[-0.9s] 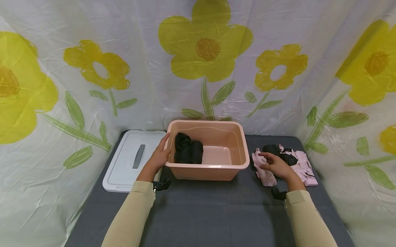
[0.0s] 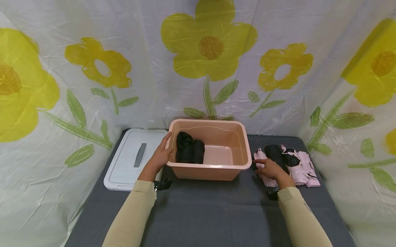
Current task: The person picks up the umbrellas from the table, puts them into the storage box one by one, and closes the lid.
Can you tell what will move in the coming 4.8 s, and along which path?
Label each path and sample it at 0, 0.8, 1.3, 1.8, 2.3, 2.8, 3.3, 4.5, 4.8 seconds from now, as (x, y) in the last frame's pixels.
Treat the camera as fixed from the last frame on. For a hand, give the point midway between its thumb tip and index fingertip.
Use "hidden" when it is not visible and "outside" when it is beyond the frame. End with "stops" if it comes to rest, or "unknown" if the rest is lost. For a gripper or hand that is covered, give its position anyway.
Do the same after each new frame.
pink folded umbrella: (265, 168) (264, 168) (264, 168) (265, 168) (265, 163) (266, 158) (267, 151) (251, 133) (245, 131)
right hand: (251, 166) (253, 169) (254, 170) (254, 168) (254, 162) (256, 155) (258, 147) (241, 133) (234, 133)

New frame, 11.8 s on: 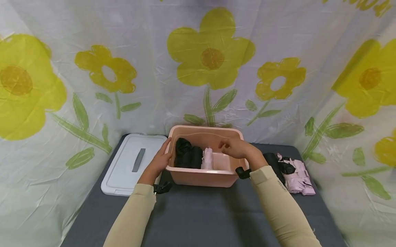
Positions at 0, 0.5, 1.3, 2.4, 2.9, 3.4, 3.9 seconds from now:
right hand: (216, 148) (221, 146) (239, 145) (251, 154) (255, 157) (260, 161) (262, 165)

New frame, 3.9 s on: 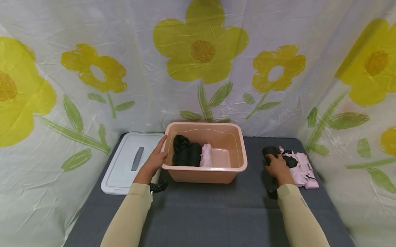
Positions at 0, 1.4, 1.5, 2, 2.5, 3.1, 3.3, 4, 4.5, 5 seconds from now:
black folded umbrella: (272, 163) (271, 162) (271, 162) (269, 163) (266, 163) (264, 158) (263, 155) (255, 149) (248, 145) (238, 141)
right hand: (262, 160) (262, 159) (262, 159) (262, 161) (258, 159) (257, 154) (257, 151) (251, 142) (245, 138) (236, 135)

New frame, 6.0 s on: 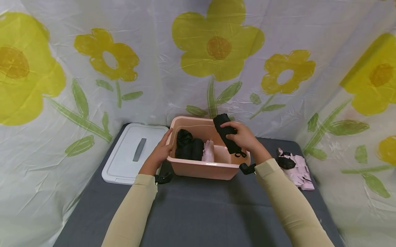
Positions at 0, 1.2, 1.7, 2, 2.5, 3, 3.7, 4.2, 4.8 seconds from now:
black folded umbrella: (228, 134) (223, 140) (223, 143) (224, 145) (224, 149) (217, 152) stops
right hand: (220, 131) (215, 139) (216, 143) (217, 145) (217, 147) (212, 141) (215, 138) (221, 136) (229, 139)

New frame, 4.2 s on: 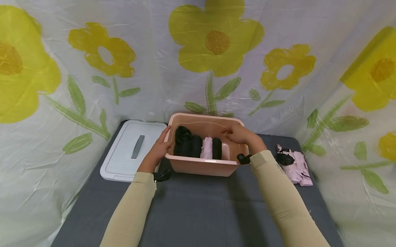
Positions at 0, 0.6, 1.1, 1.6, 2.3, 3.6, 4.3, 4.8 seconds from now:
right hand: (220, 133) (228, 135) (244, 135) (256, 137) (267, 146) (276, 159) (275, 161) (272, 164)

